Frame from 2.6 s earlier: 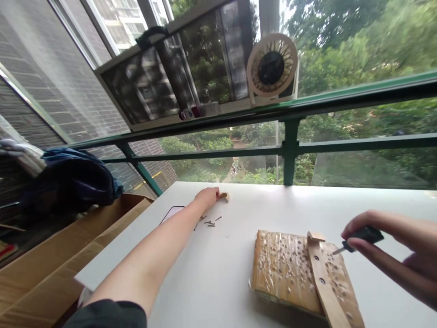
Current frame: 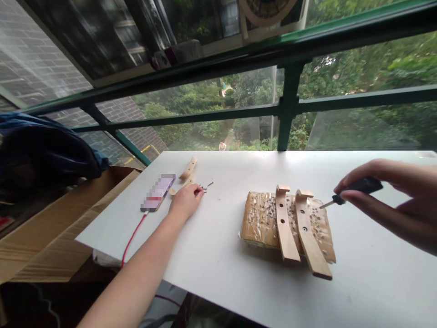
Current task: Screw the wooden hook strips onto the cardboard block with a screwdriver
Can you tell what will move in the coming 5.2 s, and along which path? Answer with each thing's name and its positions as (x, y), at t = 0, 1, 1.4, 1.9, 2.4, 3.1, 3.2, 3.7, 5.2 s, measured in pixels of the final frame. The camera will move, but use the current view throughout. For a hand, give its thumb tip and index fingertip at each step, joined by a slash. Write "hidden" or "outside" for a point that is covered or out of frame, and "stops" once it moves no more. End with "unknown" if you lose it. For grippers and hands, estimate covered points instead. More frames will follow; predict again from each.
black-handled screwdriver: (354, 191) (352, 188) (352, 188) (335, 185) (307, 187) (299, 183) (298, 183) (294, 180) (286, 175)
left hand: (203, 192)/(202, 193) (213, 195)/(213, 194) (274, 204)/(279, 201) (282, 204)/(285, 203) (281, 203)/(286, 203) (281, 204)/(286, 203) (280, 204)/(286, 202) (284, 202)/(284, 204) (282, 200)/(282, 202)
right hand: (347, 199)/(347, 191) (345, 195)/(345, 189) (343, 196)/(344, 189) (326, 192)/(328, 186) (300, 195)/(302, 188) (292, 190)/(294, 184) (291, 189)/(293, 184) (281, 186)/(292, 182) (279, 181)/(276, 177)

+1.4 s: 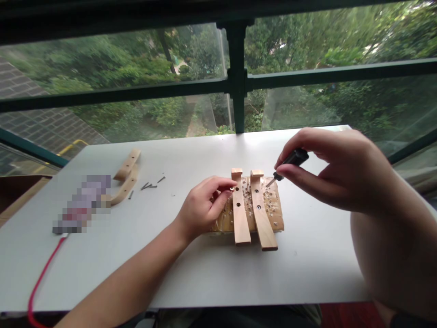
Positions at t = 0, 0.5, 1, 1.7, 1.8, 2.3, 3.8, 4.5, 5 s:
black-handled screwdriver: (289, 165) (275, 164) (253, 169) (246, 166) (245, 166) (241, 163) (232, 159) (236, 161) (237, 163)
left hand: (227, 192)/(233, 187) (236, 190)/(240, 188) (236, 189)/(241, 188) (236, 190)/(241, 188) (235, 190)/(241, 187) (238, 187)/(239, 189) (236, 186)/(237, 187) stops
right hand: (282, 173)/(283, 166) (267, 172)/(269, 166) (247, 179)/(249, 171) (239, 174)/(241, 168) (239, 174)/(240, 168) (228, 172)/(239, 166) (225, 167)/(221, 163) (224, 172)/(230, 168) (233, 175)/(233, 168)

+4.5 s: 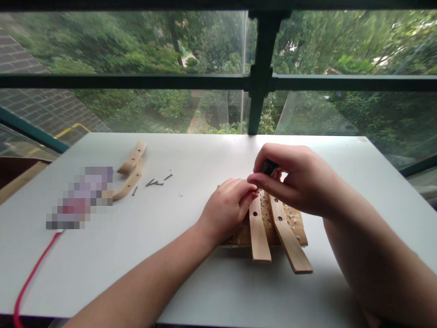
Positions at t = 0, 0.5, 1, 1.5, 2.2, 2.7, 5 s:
black-handled screwdriver: (268, 169) (266, 172) (267, 170) (262, 174) (261, 181) (270, 181) hidden
right hand: (253, 181)/(259, 176) (260, 184)/(262, 176) (254, 181)/(272, 175) (269, 190)/(256, 179) (272, 193)/(251, 180) (261, 188)/(268, 189) unknown

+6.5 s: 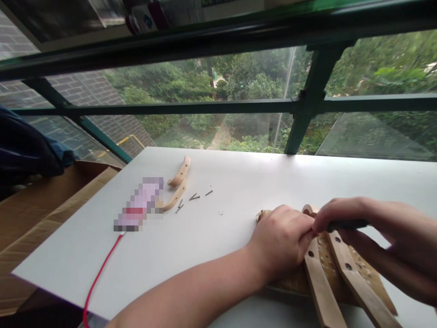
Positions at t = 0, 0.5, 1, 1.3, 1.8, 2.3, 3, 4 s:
black-handled screwdriver: (343, 225) (342, 218) (340, 211) (340, 208) (342, 212) (334, 211) (342, 218) (341, 218)
left hand: (318, 233)/(315, 232) (321, 233)/(315, 233) (312, 226)/(313, 229) (310, 225)/(310, 230) (311, 226)/(311, 226) (308, 225)/(310, 229) (311, 227)/(315, 227) (318, 231)/(316, 230)

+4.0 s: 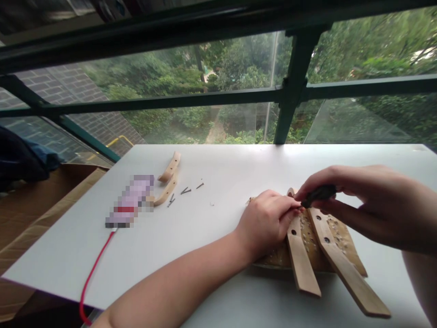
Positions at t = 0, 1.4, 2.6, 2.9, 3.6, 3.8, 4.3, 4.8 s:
black-handled screwdriver: (316, 195) (319, 186) (321, 194) (320, 194) (317, 195) (314, 190) (313, 194) (308, 192)
left hand: (300, 212)/(300, 211) (291, 208)/(296, 206) stops
right hand: (320, 211)/(307, 198) (304, 199)/(333, 191) (309, 206)/(318, 198) (325, 202)/(308, 199) (323, 206)/(301, 197) (318, 202)/(312, 196) (321, 206)/(307, 195) (306, 206)/(321, 202)

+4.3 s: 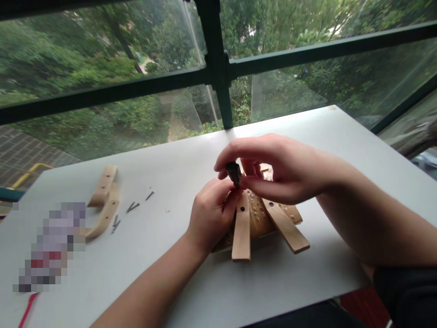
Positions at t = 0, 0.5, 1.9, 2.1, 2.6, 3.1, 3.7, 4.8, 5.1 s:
black-handled screwdriver: (234, 173) (231, 173) (237, 166) (238, 163) (233, 179) (248, 168) (241, 165) (242, 175) (244, 170)
wooden hook strip: (242, 217) (242, 216) (252, 213) stops
left hand: (237, 191)/(240, 194) (236, 191)/(241, 191) (237, 198)/(242, 190) (238, 199)/(239, 194) (242, 192)/(243, 192) (243, 199)/(245, 191) (243, 194)/(241, 191) (238, 199)/(241, 194) (239, 198)/(243, 189)
right hand: (244, 182)/(227, 176) (233, 186)/(242, 179) (239, 177)/(239, 172) (234, 177)/(239, 170) (242, 197)/(216, 186) (238, 180)/(243, 175) (231, 177)/(235, 170) (252, 187)/(230, 189) (251, 176)/(239, 175)

